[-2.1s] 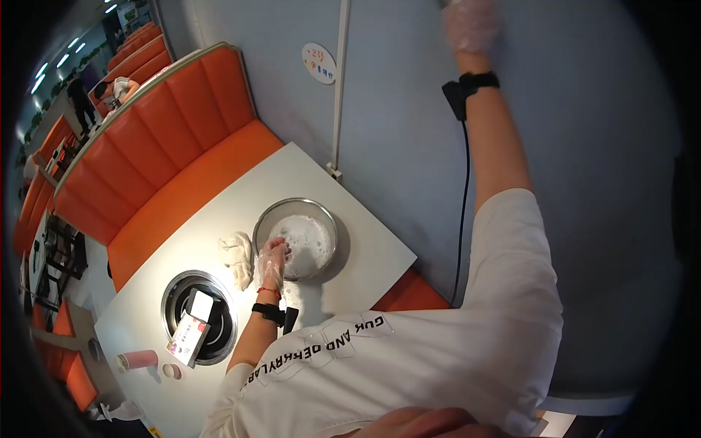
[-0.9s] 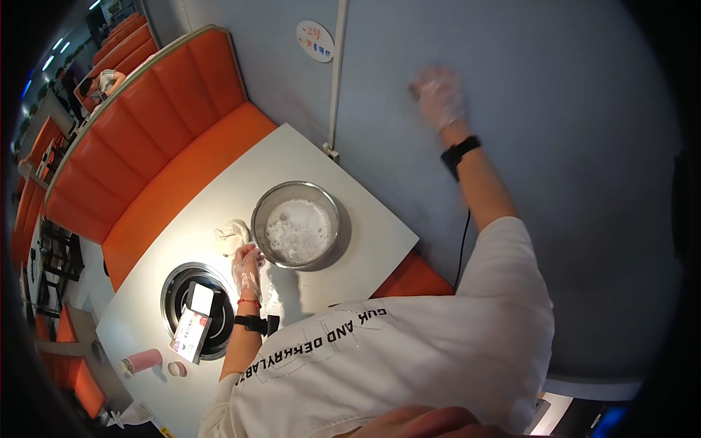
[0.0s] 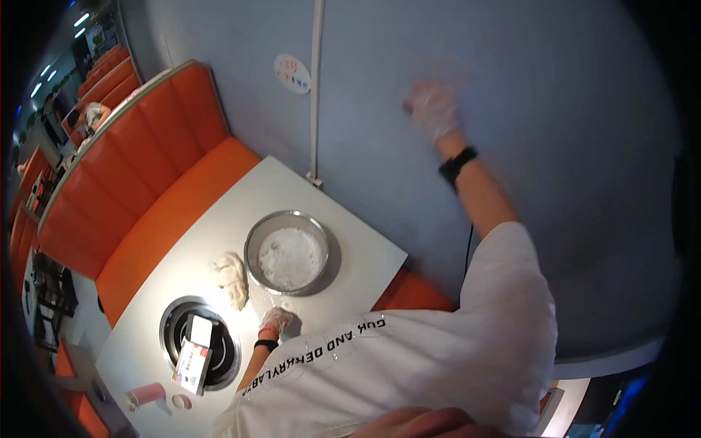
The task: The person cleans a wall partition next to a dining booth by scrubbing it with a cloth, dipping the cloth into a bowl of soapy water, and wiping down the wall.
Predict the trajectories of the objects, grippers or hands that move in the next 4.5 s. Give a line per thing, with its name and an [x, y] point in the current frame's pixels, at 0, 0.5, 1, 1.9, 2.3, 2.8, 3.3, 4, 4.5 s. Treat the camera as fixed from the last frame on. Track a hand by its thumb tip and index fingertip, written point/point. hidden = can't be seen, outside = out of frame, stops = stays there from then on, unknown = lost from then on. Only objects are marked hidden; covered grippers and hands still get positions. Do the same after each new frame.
blue-gray scrubbing cloth: [410, 104] [438, 66] [512, 49] [522, 149] [519, 143] hidden hidden [540, 129] [538, 129]
cream-white towel: [229, 278] [229, 278] [229, 278] [231, 271] [236, 271] [206, 150] [410, 31] [424, 135] [398, 66]
left hand: [289, 319]/[286, 319] [290, 317]/[287, 319] [286, 325]/[287, 322] [228, 271]/[221, 261] [235, 278]/[231, 266] [207, 146]/[184, 123] outside [413, 140]/[426, 123] [393, 80]/[398, 54]
right hand: [422, 89]/[424, 85] [447, 75]/[440, 68] [512, 64]/[513, 54] [507, 154]/[504, 142] [529, 161]/[523, 140] [545, 151]/[543, 130] stops

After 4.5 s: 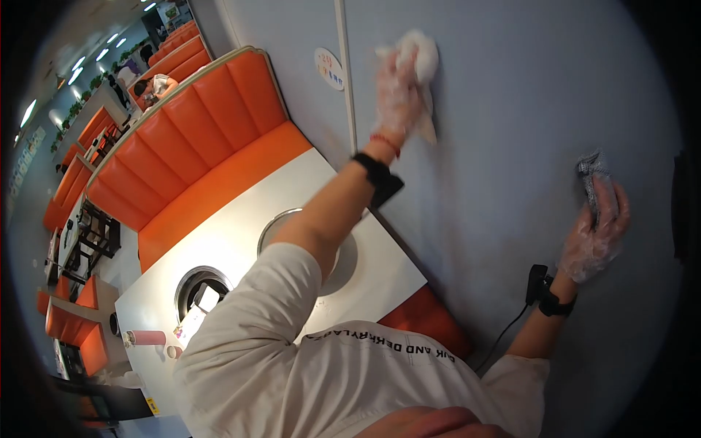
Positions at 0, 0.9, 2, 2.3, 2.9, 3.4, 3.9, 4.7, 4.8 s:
blue-gray scrubbing cloth: [592, 174] [594, 171] [421, 12] outside [481, 129] [474, 167] [465, 157] [490, 202] [553, 156]
cream-white towel: [418, 66] [481, 132] [255, 229] [232, 254] [221, 280] [241, 277] [244, 282] [240, 292] [240, 292]
left hand: [412, 84]/[415, 51] [466, 151]/[488, 134] [236, 235]/[228, 211] [216, 257]/[207, 235] [211, 275]/[203, 264] [231, 279]/[230, 269] [238, 288]/[236, 279] [286, 325]/[287, 315] [288, 329]/[289, 316]
right hand: [597, 201]/[596, 177] [590, 195]/[595, 168] [440, 8]/[440, 5] outside [502, 138]/[494, 124] [492, 160]/[483, 151] [483, 148]/[476, 139] [506, 214]/[503, 194] [549, 187]/[548, 164]

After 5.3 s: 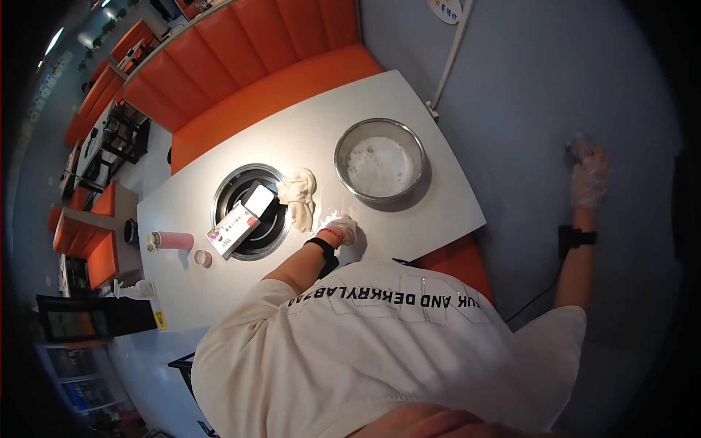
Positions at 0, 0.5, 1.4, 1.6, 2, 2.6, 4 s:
blue-gray scrubbing cloth: [576, 149] [597, 123] [653, 118] hidden [653, 163] [587, 196] [634, 217]
right hand: [587, 161]/[589, 144] [608, 135]/[614, 127] [659, 141]/[668, 139] unknown

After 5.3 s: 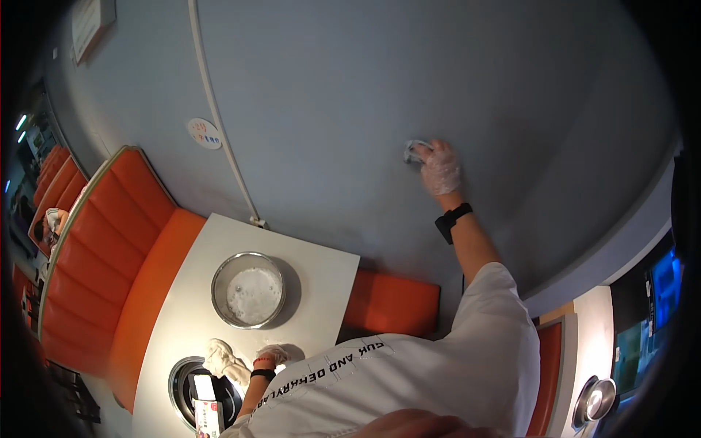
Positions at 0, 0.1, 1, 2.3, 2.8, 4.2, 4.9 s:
blue-gray scrubbing cloth: [415, 152] [434, 119] [396, 43] hidden [426, 148] [404, 197] [404, 170]
right hand: [429, 154]/[421, 139] [448, 128]/[444, 112] [417, 53]/[418, 51] [505, 82]/[510, 66] [442, 146]/[445, 140] [413, 202]/[416, 190] [405, 183]/[410, 172]

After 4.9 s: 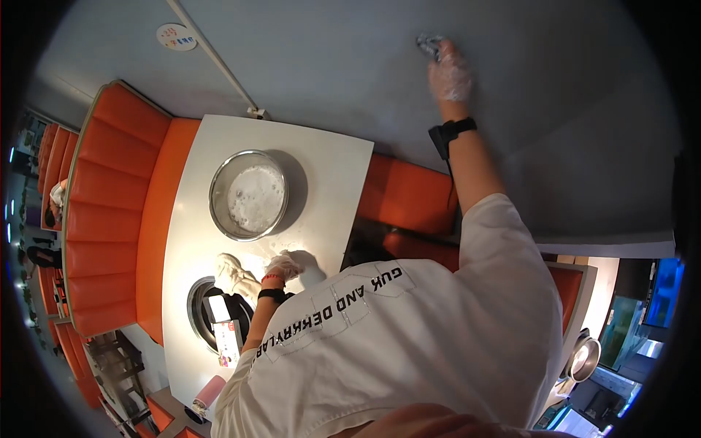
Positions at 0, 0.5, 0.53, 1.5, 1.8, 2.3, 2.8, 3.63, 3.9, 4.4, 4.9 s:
blue-gray scrubbing cloth: [430, 46] [430, 32] [425, 35] [511, 24] outside [624, 63] [622, 74] hidden hidden [632, 74] [633, 84]
right hand: [432, 62]/[438, 48] [430, 48]/[439, 35] [427, 53]/[434, 40] [516, 39]/[526, 37] outside [603, 47]/[612, 58] [606, 70]/[617, 81] unknown

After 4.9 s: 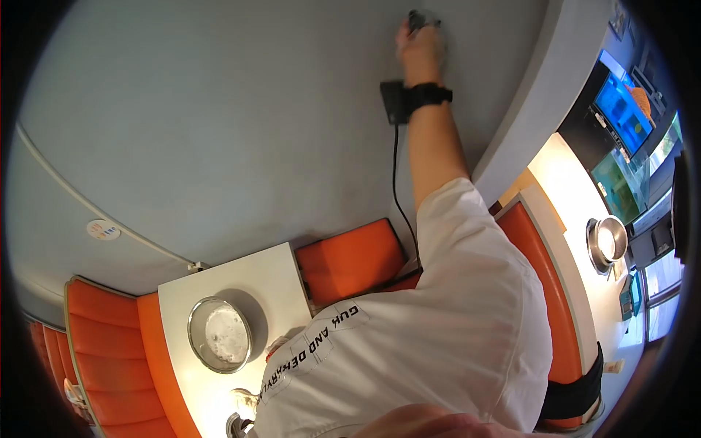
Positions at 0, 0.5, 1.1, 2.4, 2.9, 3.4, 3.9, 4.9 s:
blue-gray scrubbing cloth: [419, 22] [413, 143] [413, 94] [350, 172] [280, 361] [284, 328] [291, 327] [432, 306]
right hand: [424, 22]/[414, 21] [411, 129]/[404, 128] [411, 92]/[404, 93] [321, 185]/[325, 172] [288, 358]/[280, 354] [292, 331]/[288, 328] [300, 331]/[291, 326] [433, 313]/[432, 303]

